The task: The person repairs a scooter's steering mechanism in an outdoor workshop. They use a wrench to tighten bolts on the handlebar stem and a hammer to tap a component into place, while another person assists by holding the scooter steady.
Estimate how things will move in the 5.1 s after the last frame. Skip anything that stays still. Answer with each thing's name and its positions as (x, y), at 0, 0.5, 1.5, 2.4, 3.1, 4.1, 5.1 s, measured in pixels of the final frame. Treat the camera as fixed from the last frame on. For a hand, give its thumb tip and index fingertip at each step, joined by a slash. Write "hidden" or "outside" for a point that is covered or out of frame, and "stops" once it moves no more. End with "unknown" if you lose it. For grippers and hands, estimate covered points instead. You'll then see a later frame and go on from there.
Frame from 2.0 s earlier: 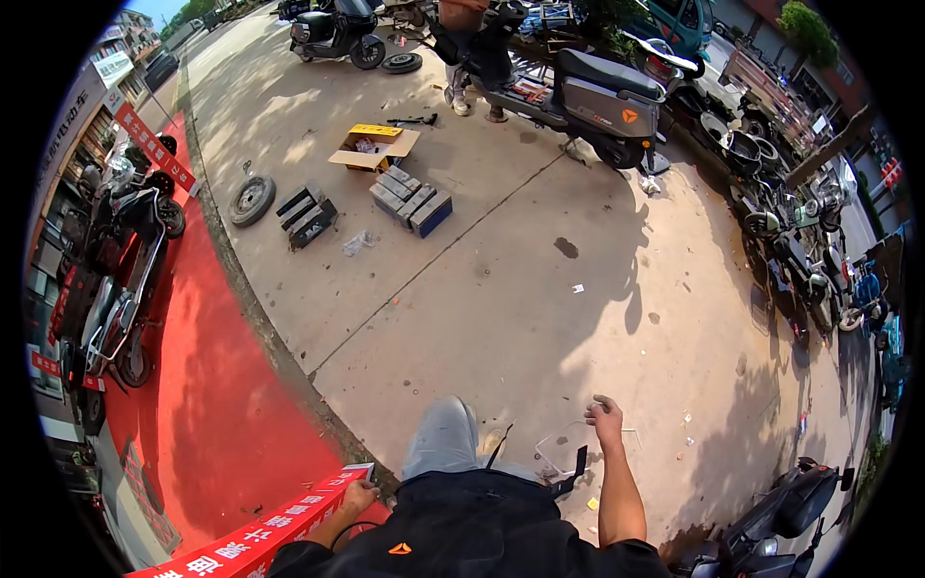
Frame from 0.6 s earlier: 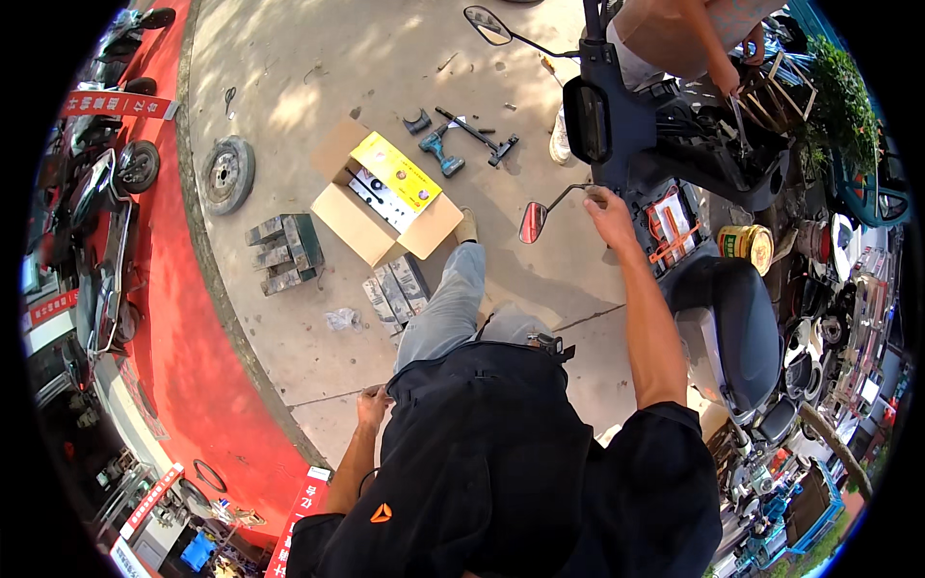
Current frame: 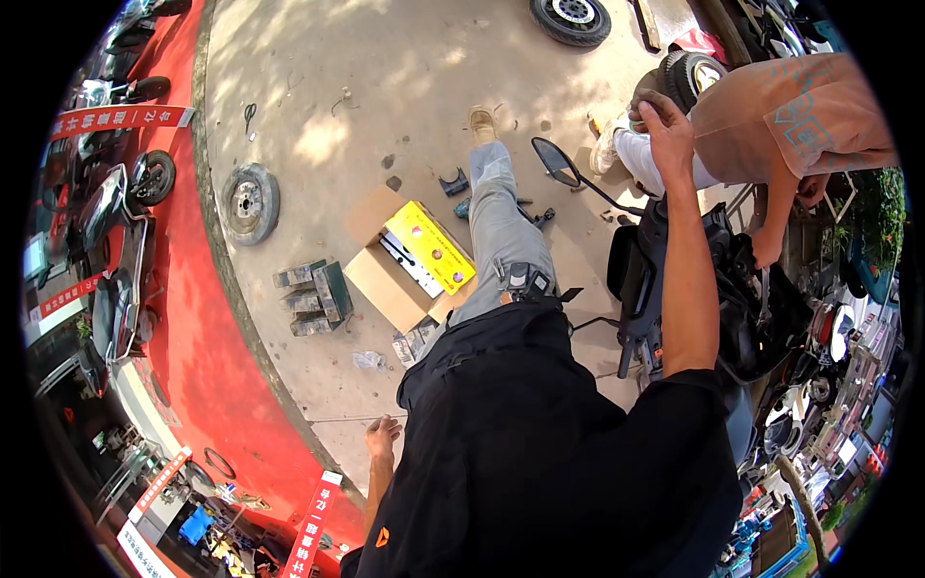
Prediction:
small black spacer: hidden hidden hidden (658, 215) (658, 215) (603, 167) (400, 258)
brown-handled screwdriver: hidden hidden hidden hidden (575, 228) (493, 162) (481, 115)
left hand: (386, 414)/(389, 415) (329, 127)/(329, 139) outside (622, 98)/(628, 112) (643, 180)/(644, 183) (588, 166)/(590, 170) (566, 161)/(566, 163)
right hand: (639, 104)/(633, 93) (559, 70)/(560, 71) (482, 118)/(481, 125) (603, 210)/(613, 226) (593, 213)/(595, 218) (555, 158)/(547, 160) (400, 258)/(393, 261)

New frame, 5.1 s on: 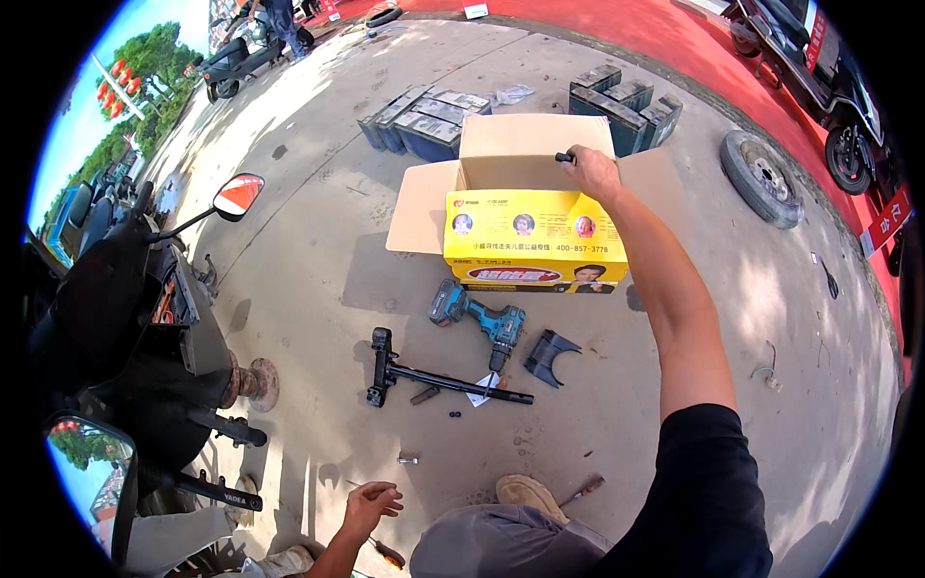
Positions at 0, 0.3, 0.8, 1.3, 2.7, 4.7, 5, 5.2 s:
yellow cardboard box: (532, 220) (532, 220) (547, 212) (550, 244) (532, 278) hidden (562, 231) (566, 230)
silver bolt: (409, 460) (409, 460) (409, 460) (409, 460) (400, 478) hidden hidden hidden
small black spacer: (565, 158) (559, 181) (576, 175) hidden hidden hidden hidden hidden
left hand: (391, 490)/(393, 485) (377, 528)/(375, 527) (392, 528)/(386, 522) (396, 517)/(391, 510) (408, 481)/(403, 474) unknown
right hand: (567, 165)/(573, 158) (567, 185)/(567, 176) (575, 188)/(571, 176) (562, 350)/(558, 334) (534, 227)/(542, 207) (540, 234)/(531, 222) (545, 225)/(545, 216) (555, 218)/(559, 208)

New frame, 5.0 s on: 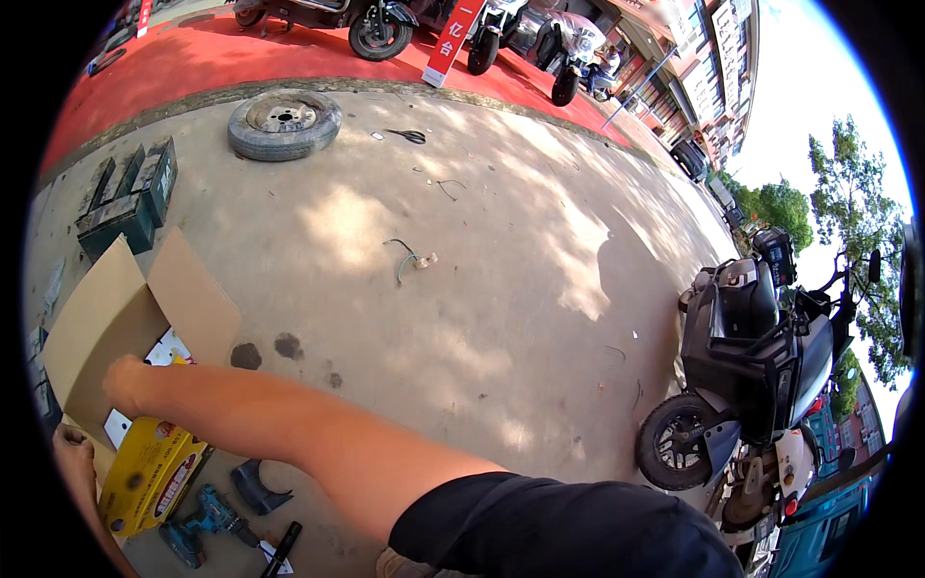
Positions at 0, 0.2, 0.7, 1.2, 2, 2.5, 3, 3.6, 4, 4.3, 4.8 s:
yellow cardboard box: (142, 405) (143, 398) (166, 462) (186, 443) (134, 442) stops
curved black plastic cover: (257, 487) (257, 487) (257, 487) (287, 523) (147, 388) (147, 388) hidden hidden hidden hidden hidden
black T-shaped steering stem: (283, 549) (283, 549) (283, 549) (283, 549) (283, 549) (283, 549) (283, 549) (270, 577) outside outside outside
dark metal socket tube: outside outside outside outside outside (237, 553) (228, 553) stops
left hand: (78, 443)/(75, 444) (89, 437)/(83, 426) (171, 551)/(153, 519) (177, 544)/(156, 515) outside (245, 568)/(232, 561) outside outside outside outside outside
right hand: (133, 411)/(127, 401) (113, 437)/(105, 427) (287, 457)/(260, 438) (277, 503)/(266, 508) (323, 543)/(304, 547) (376, 518)/(363, 519) (310, 505)/(291, 497) (340, 533)/(318, 527) (348, 541)/(337, 536) (366, 513)/(355, 511) unknown

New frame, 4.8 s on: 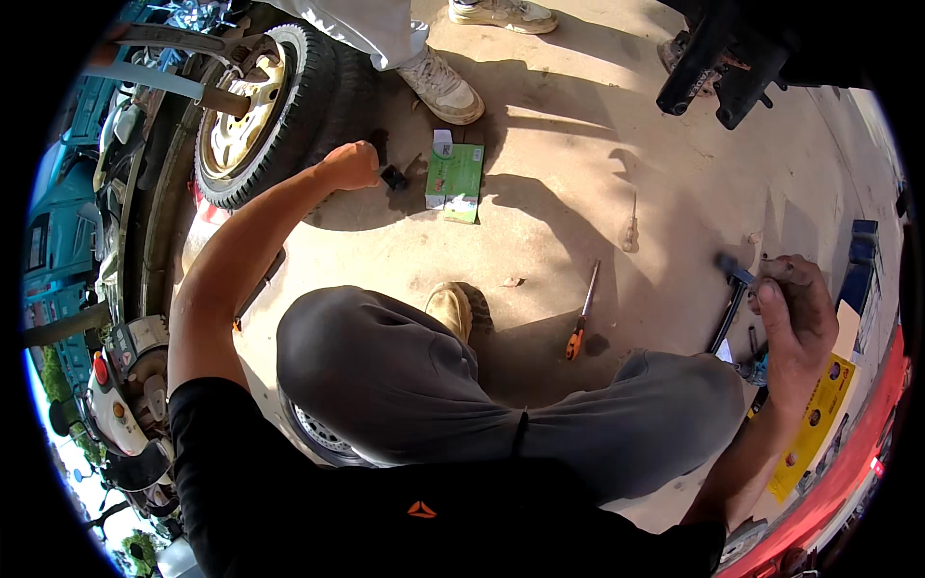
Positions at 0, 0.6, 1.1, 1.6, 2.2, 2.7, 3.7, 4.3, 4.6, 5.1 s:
large adjustable wrench: (188, 43) (188, 43) (188, 43) (188, 43) (188, 43) (188, 43) (188, 43) (220, 88) (175, 121) hidden
black round cap: (393, 178) (584, 195) (802, 377) (815, 429) hidden hidden hidden hidden hidden hidden
left hand: (372, 187)/(373, 167) (575, 217)/(620, 180) (672, 343)/(718, 337) (615, 265)/(636, 261) (634, 279)/(643, 263) (735, 297)/(747, 287) (310, 194)/(352, 104) (207, 144)/(215, 130) (173, 136)/(183, 135) unknown
right hand: (764, 283)/(773, 261) (654, 284)/(652, 234) (803, 382)/(804, 369) (816, 425)/(812, 433) (853, 427)/(856, 422) (697, 453)/(719, 436) (571, 446)/(573, 426) outside/(571, 562) outside unknown

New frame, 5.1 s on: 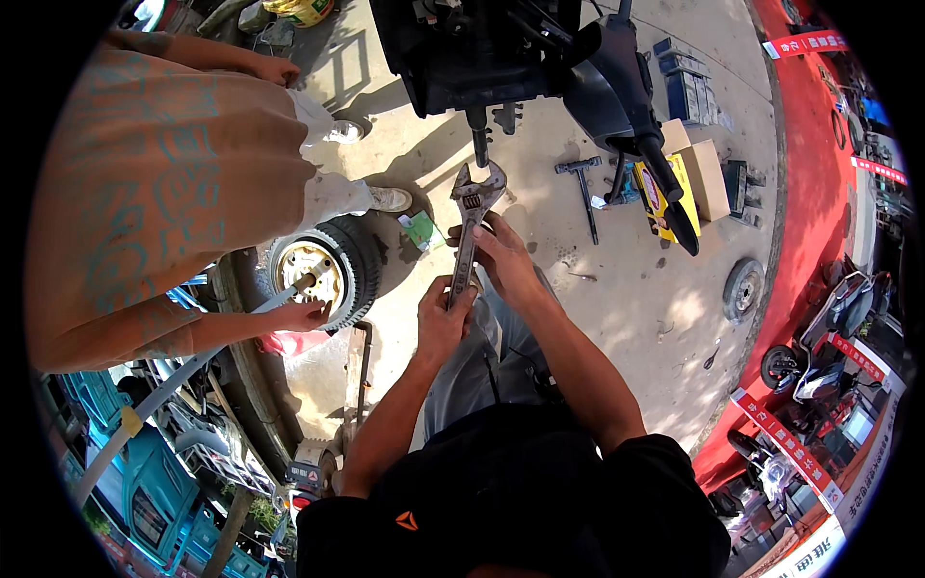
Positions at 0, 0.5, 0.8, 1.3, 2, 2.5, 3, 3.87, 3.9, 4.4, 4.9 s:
large adjustable wrench: (468, 231) (456, 69) (450, 3) outside outside outside outside outside stops
left hand: (474, 290)/(469, 289) (462, 129)/(457, 130) (454, 32)/(452, 38) (461, 20)/(462, 29) outside outside outside/(522, 16) outside outside outside outside
right hand: (477, 225)/(468, 211) (463, 32)/(449, 42) outside outside outside outside outside outside outside (587, 9)/outside (604, 24)/(577, 3)

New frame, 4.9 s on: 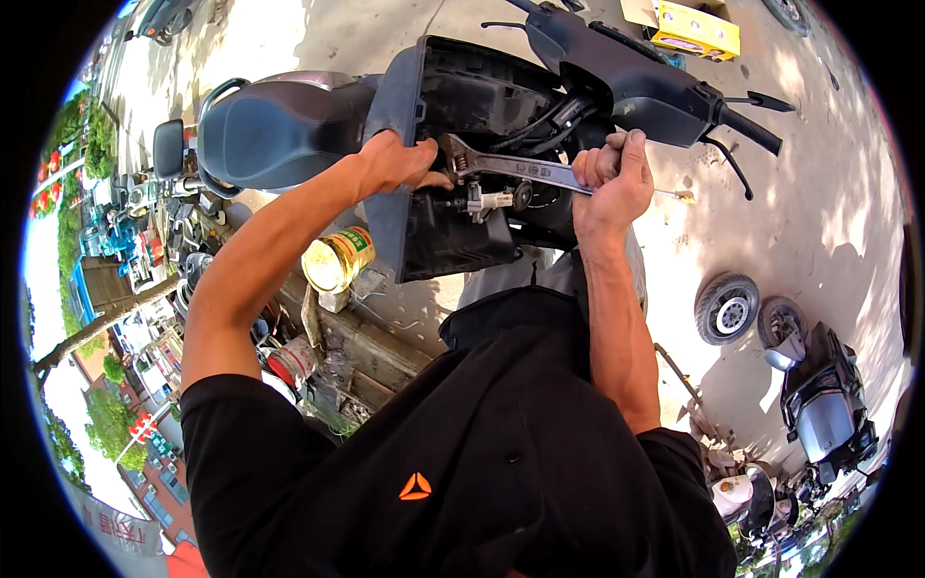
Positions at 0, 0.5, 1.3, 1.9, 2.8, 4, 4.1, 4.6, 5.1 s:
large adjustable wrench: (520, 168) (524, 168) (520, 162) (524, 159) (511, 148) (508, 104) (513, 102) (495, 89) (503, 74)
left hand: (433, 193)/(415, 154) (425, 194)/(412, 161) (445, 189)/(417, 157) (442, 178)/(417, 155) (474, 179)/(473, 177) (466, 157)/(489, 157) (468, 158)/(490, 157) (464, 158)/(482, 156) (470, 167)/(491, 170)
right hand: (645, 135)/(609, 142) (641, 132)/(607, 142) (643, 124)/(612, 134) (571, 136)/(576, 127) (565, 156)/(548, 127) (563, 112)/(576, 89) (567, 111)/(577, 89) (561, 88)/(565, 68) (548, 55)/(546, 41)

